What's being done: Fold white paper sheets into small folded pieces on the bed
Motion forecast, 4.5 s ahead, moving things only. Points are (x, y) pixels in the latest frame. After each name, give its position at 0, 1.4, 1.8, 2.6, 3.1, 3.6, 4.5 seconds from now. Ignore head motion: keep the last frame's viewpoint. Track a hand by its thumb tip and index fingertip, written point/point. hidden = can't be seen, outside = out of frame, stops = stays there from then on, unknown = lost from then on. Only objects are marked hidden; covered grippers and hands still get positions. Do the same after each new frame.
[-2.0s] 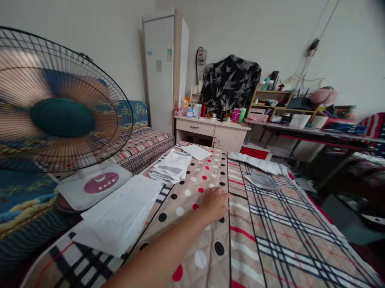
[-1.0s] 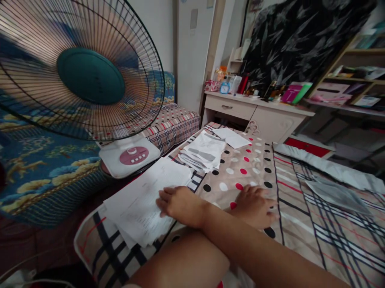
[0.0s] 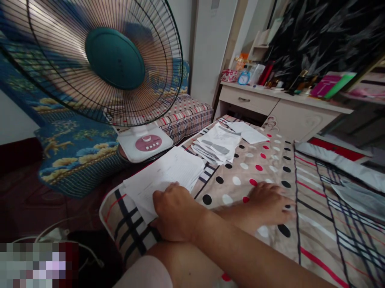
white paper sheet: (164, 178) (307, 262) (297, 271) (295, 239) (293, 242) (310, 233) (320, 234)
left hand: (295, 212)/(293, 205) (266, 187)/(270, 175) (246, 229)/(279, 247) (277, 222)/(264, 214) (274, 224)/(269, 213) (286, 211)/(272, 214) (285, 209)/(271, 215)
right hand: (150, 224)/(161, 205) outside outside (324, 258)/(332, 244) (326, 259)/(348, 246) (347, 242)/(328, 244) (383, 257)/(376, 255)

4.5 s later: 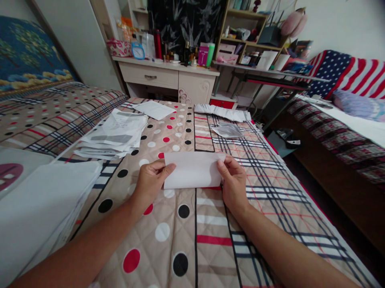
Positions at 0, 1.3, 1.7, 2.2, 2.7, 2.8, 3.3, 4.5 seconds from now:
left hand: (175, 166)/(169, 176) (174, 166)/(173, 165) (172, 164)/(170, 164) (170, 163)/(168, 163) (171, 164)/(168, 165) stops
right hand: (219, 162)/(218, 163) (213, 166)/(216, 170) (213, 165)/(218, 170) (215, 165)/(218, 170) (214, 166)/(221, 169) stops

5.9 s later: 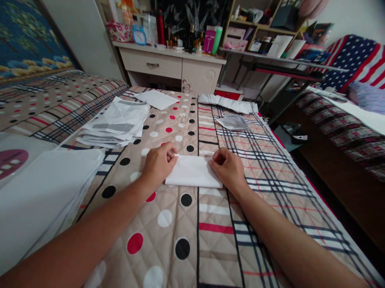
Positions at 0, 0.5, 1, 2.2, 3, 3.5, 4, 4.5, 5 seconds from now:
white paper sheet: (193, 171) (196, 172) (199, 175) (202, 172) (193, 172) (191, 173) (205, 171) (176, 167) (188, 171)
left hand: (176, 158)/(177, 155) (183, 159)/(186, 158) (201, 162)/(183, 153) (183, 158)/(187, 152) (188, 161)/(188, 155) (190, 187)/(189, 162) unknown
right hand: (212, 162)/(215, 161) (212, 162)/(214, 161) (212, 162)/(214, 161) (176, 151)/(177, 138) (202, 161)/(205, 146) (202, 161)/(206, 146) (156, 183)/(171, 152) (205, 172)/(205, 154) (200, 176)/(201, 158)

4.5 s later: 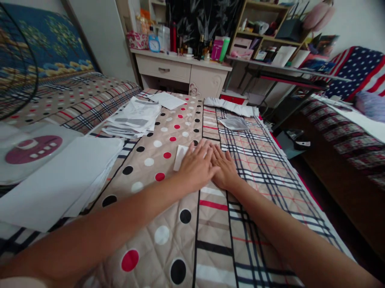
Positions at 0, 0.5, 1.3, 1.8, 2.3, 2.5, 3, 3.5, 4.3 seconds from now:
white paper sheet: (182, 157) (192, 161) (193, 160) (198, 162) (198, 154) (197, 154) (197, 154) (200, 150) (201, 151)
left hand: (214, 165)/(209, 149) (182, 149)/(180, 138) (170, 141)/(177, 131) (178, 173)/(197, 166) (191, 155)/(190, 155) (190, 153)/(184, 156) (189, 155)/(184, 155) (189, 145)/(187, 152) (191, 147)/(188, 148)
right hand: (207, 163)/(207, 148) (202, 164)/(204, 150) (211, 162)/(202, 162) (217, 169)/(207, 164) (210, 155)/(213, 163) (207, 153)/(209, 157) (207, 153)/(211, 156) (215, 145)/(213, 147) (216, 144)/(221, 147)

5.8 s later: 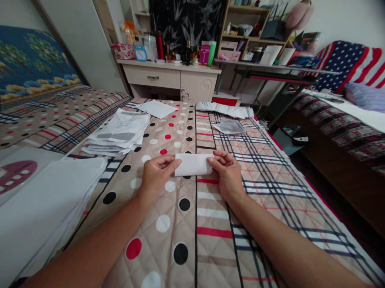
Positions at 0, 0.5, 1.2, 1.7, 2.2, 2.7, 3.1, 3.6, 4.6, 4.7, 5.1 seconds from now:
white paper sheet: (194, 165) (194, 165) (193, 165) (193, 165) (194, 165) (194, 164) (187, 159) (203, 190) (196, 200) stops
left hand: (182, 160)/(179, 160) (181, 160)/(178, 159) (180, 160)/(177, 160) (180, 160)/(177, 160) (180, 160)/(177, 160) (180, 159)/(177, 158) (172, 153)/(169, 153) (190, 161)/(185, 158) (189, 168)/(191, 169) stops
right hand: (209, 158)/(215, 153) (209, 158)/(216, 152) (209, 159)/(215, 152) (209, 158)/(216, 153) (209, 158)/(215, 153) (209, 156)/(213, 153) (205, 159)/(208, 148) (197, 160)/(199, 157) (189, 174)/(194, 170) stops

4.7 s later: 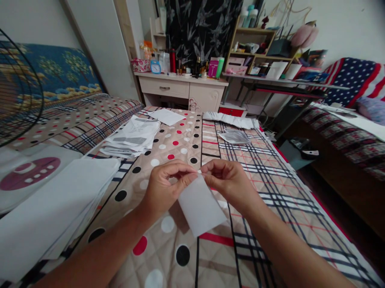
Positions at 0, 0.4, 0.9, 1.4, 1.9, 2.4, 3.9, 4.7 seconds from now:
white paper sheet: (201, 204) (200, 203) (200, 204) (200, 204) (197, 198) (191, 191) (200, 197) (196, 198)
left hand: (196, 173)/(197, 175) (194, 172)/(195, 175) (194, 173)/(195, 174) (193, 174)/(193, 176) (189, 168)/(191, 167) (183, 162)/(185, 160) (181, 213)/(195, 209) (181, 214)/(195, 211)
right hand: (195, 178)/(200, 175) (195, 179)/(198, 176) (201, 176)/(197, 179) (201, 177)/(196, 180) (199, 170)/(196, 178) (195, 176)/(197, 180) (220, 221)/(200, 211) (202, 233)/(196, 186)

